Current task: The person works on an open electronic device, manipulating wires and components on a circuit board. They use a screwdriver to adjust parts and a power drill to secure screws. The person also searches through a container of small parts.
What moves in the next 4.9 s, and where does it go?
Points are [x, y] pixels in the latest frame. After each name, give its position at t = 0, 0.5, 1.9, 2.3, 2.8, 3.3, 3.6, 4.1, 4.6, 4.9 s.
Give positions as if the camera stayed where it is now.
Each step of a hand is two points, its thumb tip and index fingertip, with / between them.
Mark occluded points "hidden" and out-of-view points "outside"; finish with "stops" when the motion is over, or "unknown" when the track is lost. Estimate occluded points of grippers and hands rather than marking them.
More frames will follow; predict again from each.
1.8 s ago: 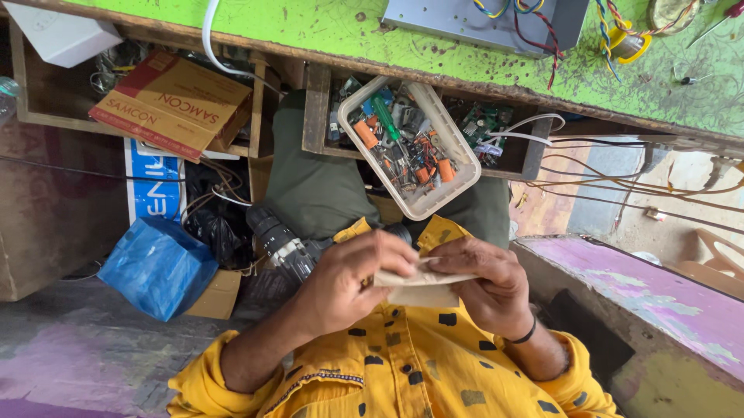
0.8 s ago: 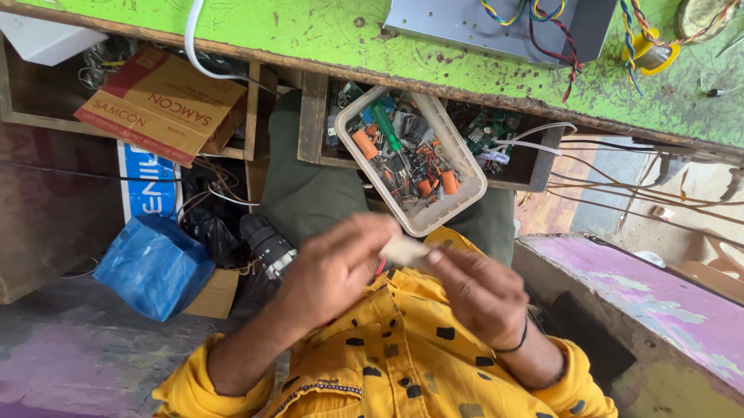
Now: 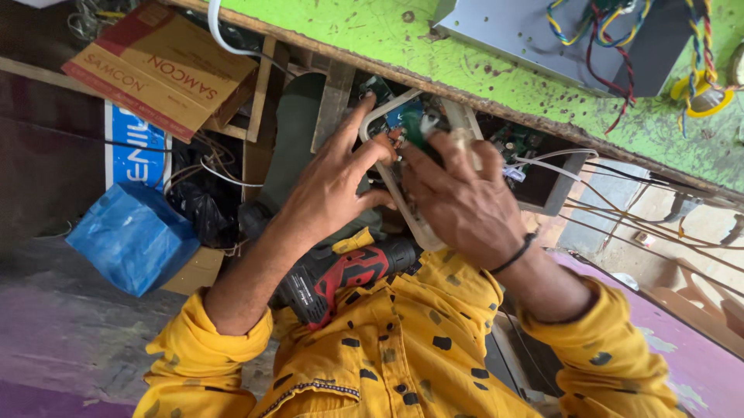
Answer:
folded beige paper: [463, 146] hidden hidden hidden [481, 161] [450, 158] [376, 166] [385, 191] [389, 196] [394, 205]
white plastic parts container: [424, 165] [421, 167] [422, 165] [422, 167] [424, 168] [431, 169] [443, 173] [441, 177] stops
green-handled screwdriver: [418, 132] [441, 133] [453, 130] [452, 129] [437, 139] stops
left hand: [394, 200]/[384, 161] [396, 206]/[387, 145] [390, 193]/[377, 166] [390, 195]/[376, 169] [388, 197]/[370, 171] [383, 196]/[369, 170] [379, 203]/[363, 167] [374, 208]/[397, 188] [371, 208]/[392, 189] [384, 210]/[387, 192]
right hand: [426, 192]/[412, 167] [436, 202]/[432, 179] [424, 211]/[429, 184] [431, 210]/[428, 189] [464, 188]/[451, 162] [451, 226]/[467, 177] [398, 225]/[410, 171] [414, 241]/[450, 199] [415, 248]/[433, 223] [426, 244]/[475, 199]

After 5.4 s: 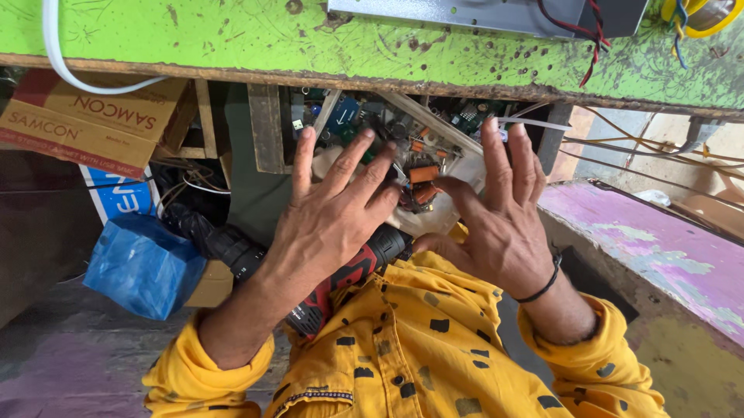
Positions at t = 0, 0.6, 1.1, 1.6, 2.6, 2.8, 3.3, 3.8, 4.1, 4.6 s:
folded beige paper: [337, 168] [326, 167] stops
green-handled screwdriver: [362, 146] [333, 144] [330, 141] stops
left hand: [376, 203]/[386, 187] [370, 201]/[371, 193] [369, 200]/[371, 191] [370, 199]/[371, 194] [374, 199]/[378, 187] [373, 200]/[374, 191] [370, 197]/[373, 189] [375, 200]/[379, 192] [375, 198]/[380, 189] [378, 200]/[375, 194]
right hand: [411, 250]/[432, 180] [404, 256]/[422, 179] [436, 240]/[461, 182] [421, 203]/[396, 175] [433, 201]/[422, 177] [415, 186]/[410, 163] [408, 173]/[418, 150] [449, 169]/[461, 165] [453, 176]/[459, 162] [404, 163]/[380, 129]

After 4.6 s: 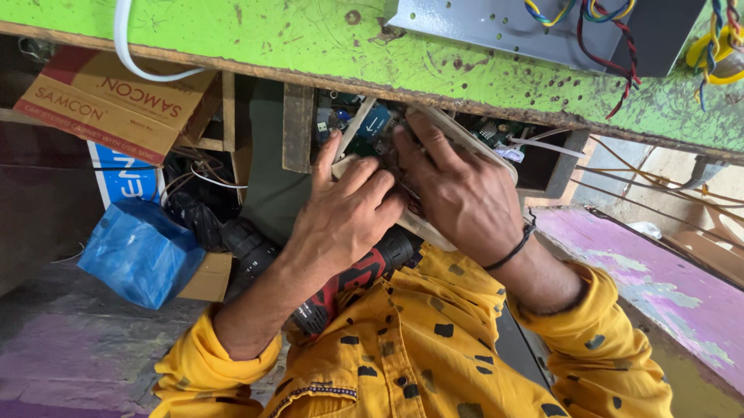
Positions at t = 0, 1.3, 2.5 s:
folded beige paper: [343, 168] [341, 166] [435, 155]
left hand: [392, 208]/[389, 202] [391, 207]/[390, 200] [410, 162]/[409, 153]
right hand: [424, 175]/[404, 141] [423, 175]/[395, 141] [457, 224]/[457, 206]

